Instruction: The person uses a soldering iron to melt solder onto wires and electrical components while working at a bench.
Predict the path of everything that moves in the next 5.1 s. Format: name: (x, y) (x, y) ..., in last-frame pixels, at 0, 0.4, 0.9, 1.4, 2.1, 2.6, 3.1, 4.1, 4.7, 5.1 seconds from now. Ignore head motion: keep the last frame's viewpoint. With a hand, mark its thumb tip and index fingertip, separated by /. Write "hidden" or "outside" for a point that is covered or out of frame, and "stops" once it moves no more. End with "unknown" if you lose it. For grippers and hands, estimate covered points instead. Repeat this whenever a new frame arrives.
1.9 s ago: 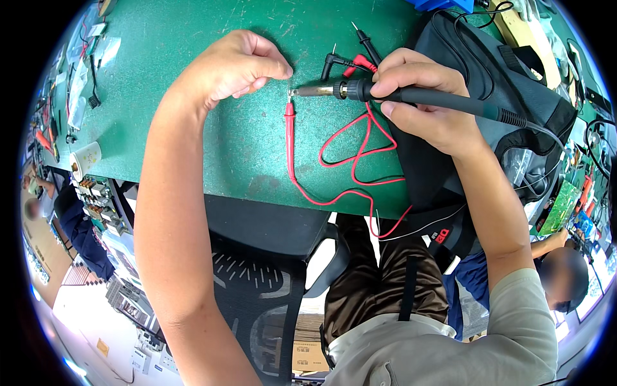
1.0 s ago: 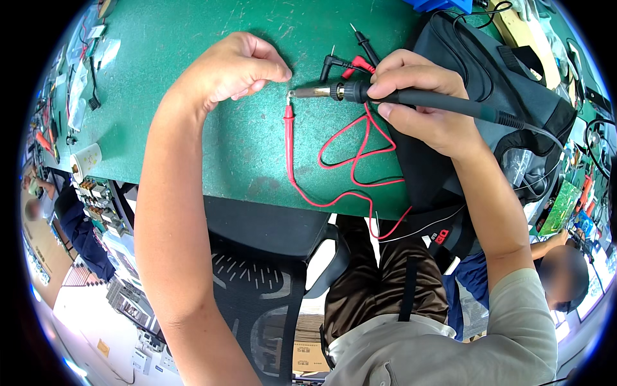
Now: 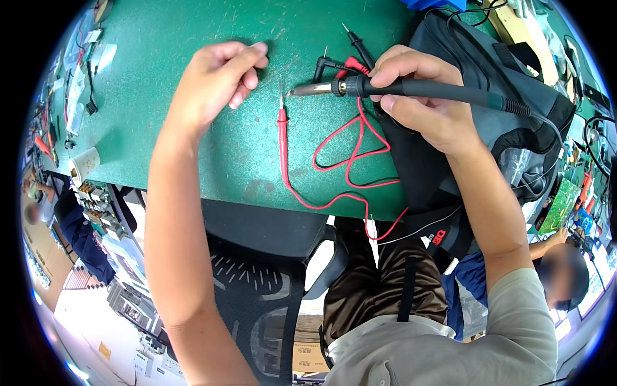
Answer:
black soldering iron: (409, 88) (414, 80) (541, 197) (574, 282) (567, 297) (574, 302) (586, 318) (573, 188) (576, 199) (555, 186)
red multimeter probe with lead: (283, 146) (283, 146) (283, 146) (283, 146) (283, 146) (283, 146) (283, 146) (287, 147) (276, 131) (264, 124)
thin metal needle tip: (281, 89) (281, 89) (281, 89) hidden hidden hidden hidden hidden (290, 99) (269, 74)
black mesh office chair: (257, 262) (257, 262) (257, 262) (257, 262) (257, 262) (256, 290) (262, 267) (228, 229) stops
left hand: (265, 47)/(263, 64) (240, 175)/(222, 157) (243, 174)/(231, 156) (363, 162)/(349, 147) (297, 218)/(290, 220) (334, 258)/(312, 255) (351, 267)/(329, 258) (287, 183)/(274, 182) (278, 131)/(265, 135) (277, 148)/(258, 141)
right hand: (387, 99)/(379, 86) (389, 88)/(381, 67) (523, 200)/(533, 171) (572, 291)/(582, 265) (567, 305)/(572, 285) (576, 308)/(579, 294) unknown

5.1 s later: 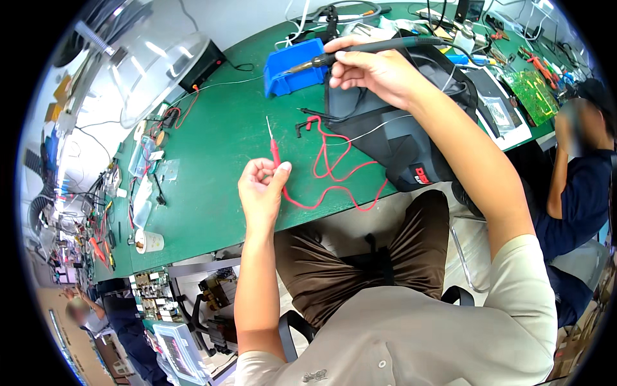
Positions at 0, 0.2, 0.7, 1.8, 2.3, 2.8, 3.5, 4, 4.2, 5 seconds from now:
black soldering iron: (364, 49) (350, 58) (309, 106) (310, 120) (303, 125) stops
red multimeter probe with lead: (278, 161) (274, 156) (280, 137) (287, 146) (286, 152) stops
thin metal needle tip: (268, 123) (258, 115) (261, 97) (260, 111) (257, 127) stops
left hand: (286, 165)/(276, 167) (283, 156)/(270, 157) (288, 138)/(273, 140) (241, 121)/(249, 119) (250, 125)/(257, 122) stops
right hand: (342, 54)/(326, 52) (328, 61)/(317, 60) (287, 114)/(287, 107) (282, 140)/(289, 123) (279, 151)/(285, 127) stops

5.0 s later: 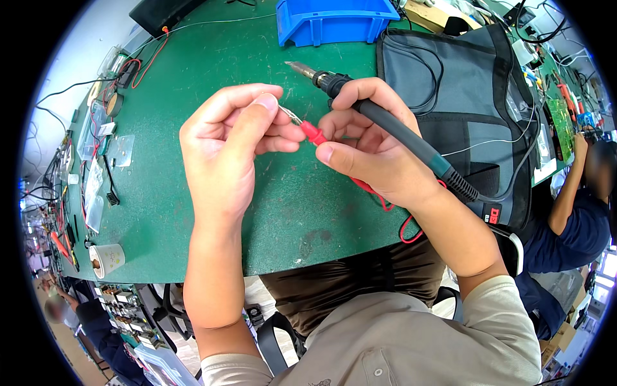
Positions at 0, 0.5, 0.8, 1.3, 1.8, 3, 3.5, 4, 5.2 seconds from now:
black soldering iron: (381, 118) (382, 117) (381, 117) (382, 118) (383, 118) (415, 107) (568, 147) (549, 175) (575, 227)
red multimeter probe with lead: (330, 153) (331, 153) (330, 154) (330, 153) (330, 152) (338, 121) (306, 125) stops
thin metal needle tip: (284, 110) (287, 111) (287, 110) (287, 110) (283, 108) (265, 144) (265, 144) (265, 144) hidden
long silver solder wire: (476, 144) (476, 144) (476, 144) (476, 144) (476, 144) (476, 144) (476, 144) (450, 137) (582, 183)
left hand: (263, 94)/(279, 89) (265, 95)/(279, 89) (263, 94)/(277, 88) (265, 93)/(279, 85) (258, 91)/(276, 88) (354, 151)/(351, 135) (313, 129)/(295, 98) (413, 138)/(413, 126) (560, 214)/(569, 193)

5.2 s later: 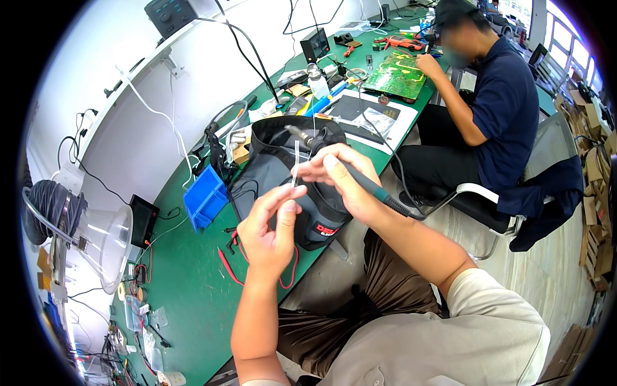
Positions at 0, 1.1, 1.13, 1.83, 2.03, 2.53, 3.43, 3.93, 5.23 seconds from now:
black soldering iron: (349, 171) (360, 137) (361, 135) (389, 140) (388, 140) (371, 118) (376, 130) (327, 125) (267, 125)
long silver solder wire: (296, 164) (308, 113) (308, 114) (324, 100) (310, 100) (308, 133) (224, 186) (190, 247) (183, 239)
left hand: (291, 202)/(287, 186) (324, 160)/(319, 167) (324, 162)/(319, 168) (304, 155)/(300, 155) (297, 151)/(295, 151) (301, 170)/(299, 163) (175, 288)/(176, 278) (146, 328)/(147, 323) (122, 291)/(124, 291)
right hand: (329, 156)/(314, 163) (342, 126)/(337, 135) (345, 124)/(341, 133) (383, 130)/(368, 137) (387, 130)/(369, 137) (396, 121)/(376, 123) (372, 114)/(360, 118) (359, 131)/(336, 134) (293, 127)/(269, 137)

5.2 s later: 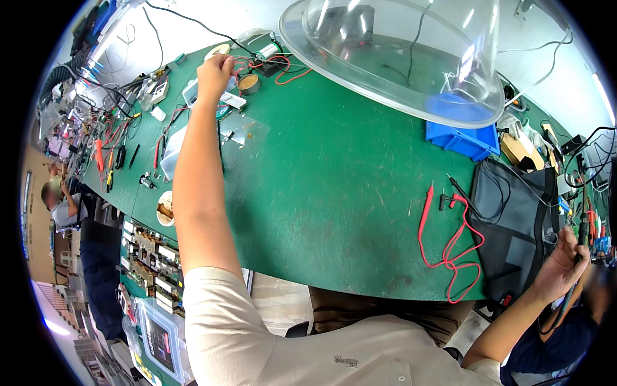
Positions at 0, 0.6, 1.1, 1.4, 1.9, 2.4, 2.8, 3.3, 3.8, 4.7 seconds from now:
black soldering iron: (583, 236) (581, 233) (580, 233) (576, 228) (560, 220) (542, 242) (522, 255) (453, 242) (437, 224) (511, 226)
red multimeter probe with lead: (425, 211) (425, 211) (425, 211) (425, 211) (425, 211) (425, 211) (425, 211) (425, 211) (432, 208) (440, 241)
long silver solder wire: (386, 109) (396, 112) (399, 117) (404, 127) (382, 156) (390, 164) (402, 171) (413, 163) (393, 160) (394, 163)
left hand: (231, 58)/(232, 60) (229, 60)/(228, 63) (233, 66)/(232, 70) (234, 65)/(235, 67) (220, 85)/(220, 78) (186, 166)/(195, 150) (275, 191)/(273, 170) (350, 155)/(348, 141) (305, 130)/(308, 128) (316, 144)/(319, 134)
right hand: (582, 263)/(578, 246) (582, 259)/(577, 242) (580, 259)/(576, 241) (579, 254)/(573, 236) (570, 250)/(565, 222) (560, 261)/(550, 220) (529, 261)/(521, 238) (435, 242)/(447, 237) (430, 234)/(437, 225) (534, 240)/(513, 202)

